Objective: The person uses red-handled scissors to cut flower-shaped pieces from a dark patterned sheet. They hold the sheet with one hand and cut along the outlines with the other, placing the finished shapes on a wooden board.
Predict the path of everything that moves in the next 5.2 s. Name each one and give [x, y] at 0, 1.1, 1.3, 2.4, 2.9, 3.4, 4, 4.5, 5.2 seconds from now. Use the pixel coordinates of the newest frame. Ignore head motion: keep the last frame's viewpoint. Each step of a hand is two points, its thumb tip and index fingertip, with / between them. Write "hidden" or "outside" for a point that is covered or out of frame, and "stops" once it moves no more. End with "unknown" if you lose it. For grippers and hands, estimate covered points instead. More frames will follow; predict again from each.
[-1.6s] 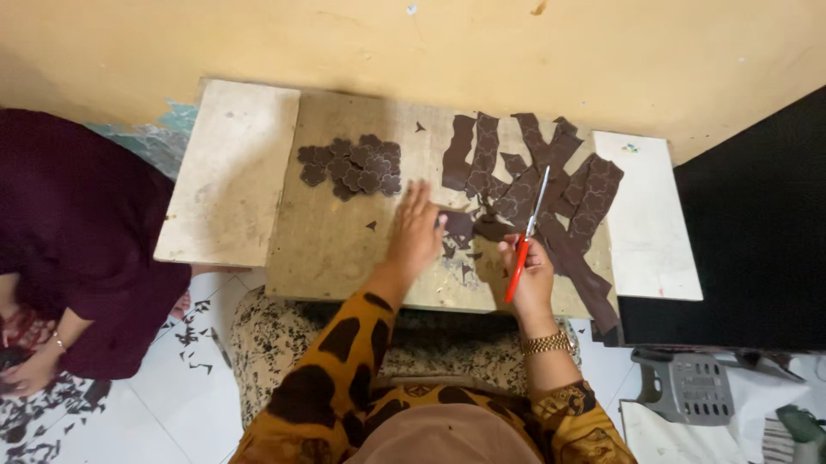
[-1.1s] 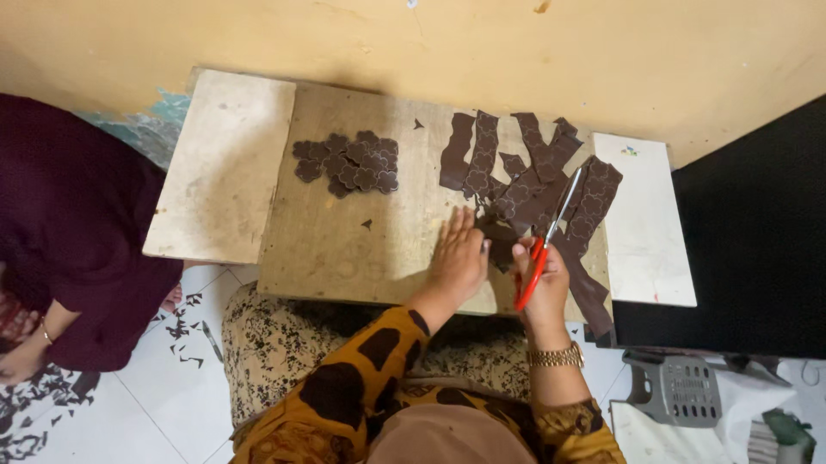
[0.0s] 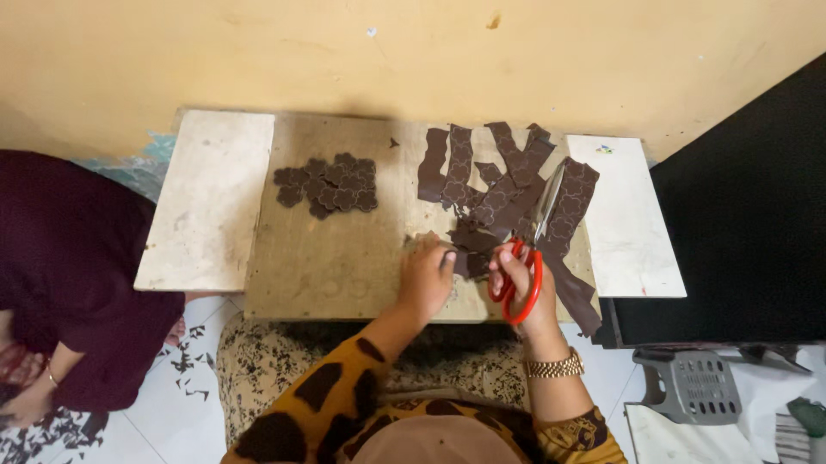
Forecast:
red-handled scissors: [533, 245] [657, 189] [670, 187] [518, 239] [536, 237] [516, 252] [509, 245] [481, 227] [537, 246]
short brown strip with flower outlines: [458, 262] [517, 198] [515, 157] [465, 139] [423, 133] [443, 152] [485, 181] [454, 165] [433, 137]
left hand: [451, 256]/[449, 253] [523, 213]/[544, 195] [481, 192]/[471, 125] [482, 163]/[518, 151] [461, 151]/[471, 142] [476, 184]/[480, 175] [516, 216]/[526, 195] [483, 198]/[489, 189] [464, 177]/[466, 158]
right hand: [507, 253]/[500, 255] [570, 167]/[603, 173] [564, 175]/[603, 182] [513, 273]/[484, 257] [553, 257]/[496, 243] [531, 273]/[481, 251] [496, 245]/[520, 218] [591, 233]/[587, 219] [551, 264]/[498, 252]

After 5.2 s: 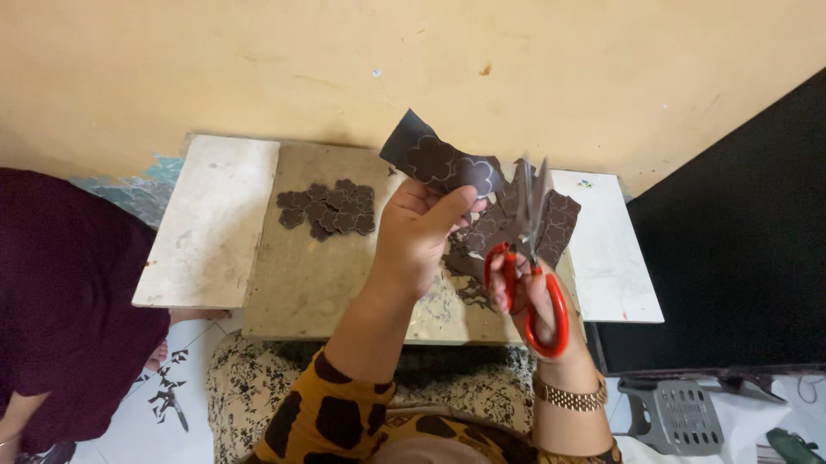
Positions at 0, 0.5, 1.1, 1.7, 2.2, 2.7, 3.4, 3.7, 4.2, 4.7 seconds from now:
red-handled scissors: [529, 258] [533, 263] [494, 279] [502, 272] [503, 270] [504, 272] stops
short brown strip with flower outlines: [439, 159] [438, 170] [414, 171] [452, 189] [456, 191] [452, 186] [452, 165] [459, 169] [457, 173] [454, 175]
left hand: [466, 194]/[467, 178] [465, 199]/[462, 181] [446, 189]/[438, 174] [485, 216]/[478, 194] [489, 217]/[484, 199] [484, 215]/[478, 196] [474, 203]/[471, 193] [479, 210]/[475, 200] [474, 212]/[471, 205] [477, 213]/[477, 199]
right hand: [541, 273]/[493, 263] [573, 270]/[500, 295] [487, 294]/[468, 291] [506, 285]/[468, 285] [502, 279]/[472, 289] [502, 281]/[478, 296] [498, 287]/[484, 307] [502, 291]/[477, 301] [495, 292]/[480, 305] [502, 290]/[478, 305]

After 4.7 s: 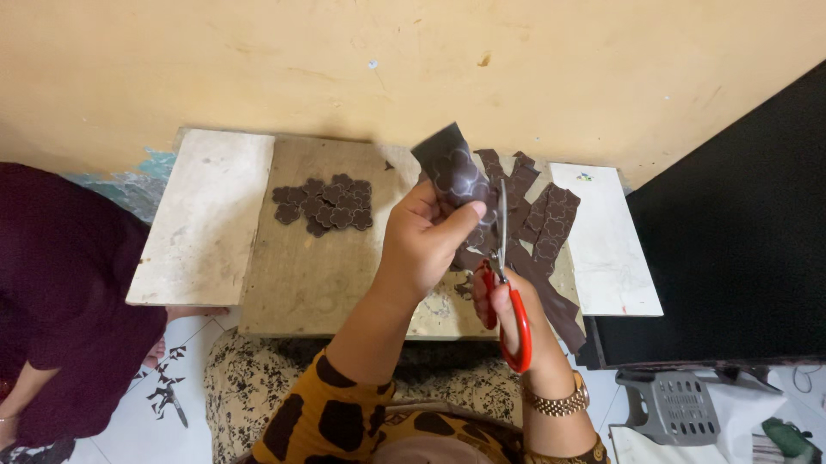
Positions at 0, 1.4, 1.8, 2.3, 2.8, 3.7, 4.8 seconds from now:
short brown strip with flower outlines: [454, 170] [465, 204] [453, 188] [450, 188] [448, 178] [458, 179] [480, 175]
left hand: [478, 209]/[478, 195] [497, 216]/[494, 205] [482, 208]/[482, 200] [479, 212]/[477, 199] [467, 210]/[472, 202] [467, 209]/[471, 209] [481, 213]/[482, 205]

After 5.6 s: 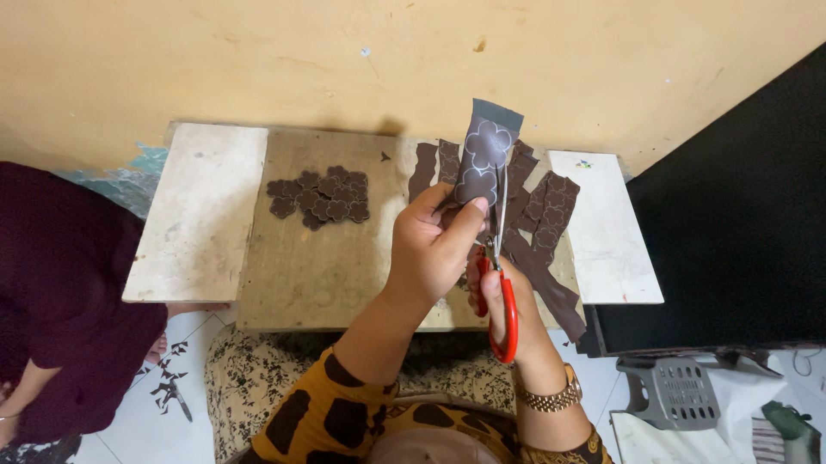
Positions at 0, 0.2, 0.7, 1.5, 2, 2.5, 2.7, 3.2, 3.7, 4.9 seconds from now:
short brown strip with flower outlines: [485, 157] [486, 156] [484, 159] [489, 165] [495, 165] [479, 160] [474, 157] [476, 160] [476, 167] [478, 175]
left hand: [481, 205]/[483, 206] [482, 206]/[483, 207] [480, 207]/[482, 206] [477, 214]/[477, 214] [480, 213]/[482, 214] [479, 203]/[479, 209] [476, 201]/[474, 210] [474, 205]/[470, 215] [463, 212]/[464, 210] [460, 216]/[463, 214]
right hand: [492, 273]/[470, 281] [492, 270]/[470, 282] [490, 272]/[475, 288] [492, 278]/[477, 291] [500, 281]/[479, 290] [497, 279]/[467, 291] [490, 280]/[467, 287] [484, 276]/[474, 293] [475, 288]/[482, 298] [480, 282]/[475, 298]

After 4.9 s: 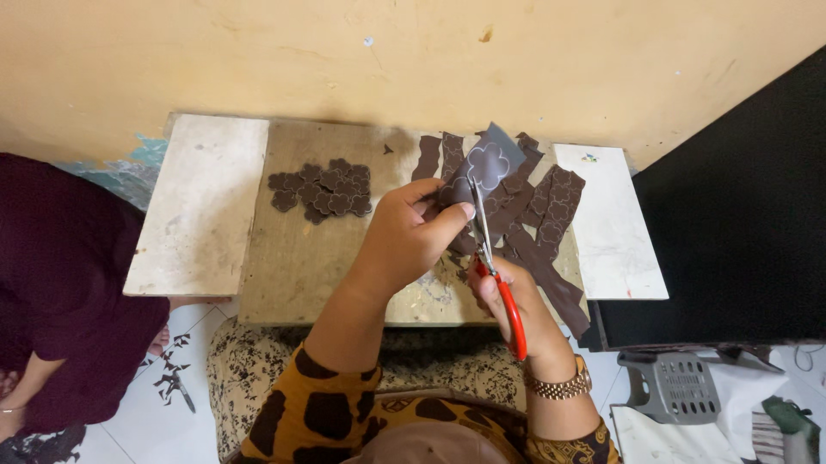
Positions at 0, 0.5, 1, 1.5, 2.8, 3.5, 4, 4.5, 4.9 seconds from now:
short brown strip with flower outlines: [484, 169] [494, 168] [475, 175] [476, 171] [479, 177] [495, 171] [497, 177] [495, 182] [486, 192]
left hand: [465, 211]/[468, 209] [469, 207]/[468, 203] [472, 214]/[474, 209] [480, 208]/[479, 206] [475, 208]/[472, 216] [483, 217]/[483, 202] [477, 206]/[483, 208] [472, 205]/[474, 210] [464, 202]/[464, 209]

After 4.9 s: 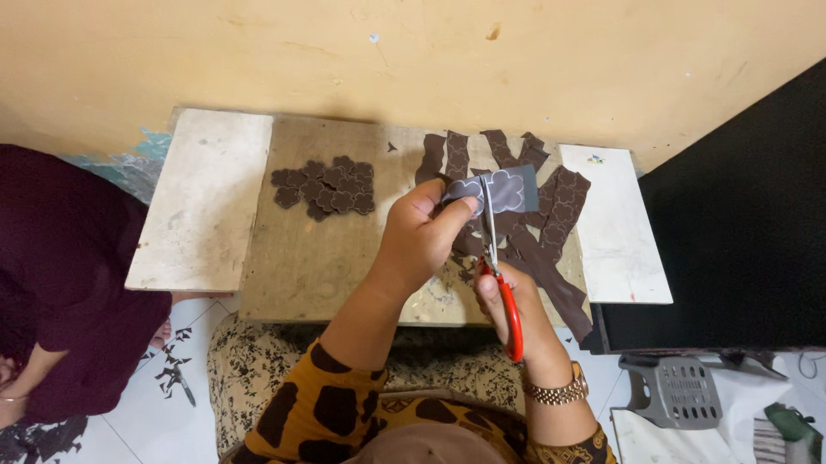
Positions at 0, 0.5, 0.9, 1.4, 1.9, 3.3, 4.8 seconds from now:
short brown strip with flower outlines: [492, 193] [501, 202] [501, 205] [504, 216] [505, 220] [510, 203] [500, 214]
left hand: [469, 203]/[469, 210] [476, 207]/[479, 205] [476, 205]/[479, 201] [477, 210]/[477, 208] [481, 214]/[483, 211] stops
right hand: [484, 280]/[484, 299] [490, 278]/[478, 292] [492, 277]/[483, 295] [491, 283]/[483, 297] [500, 284]/[481, 295] stops

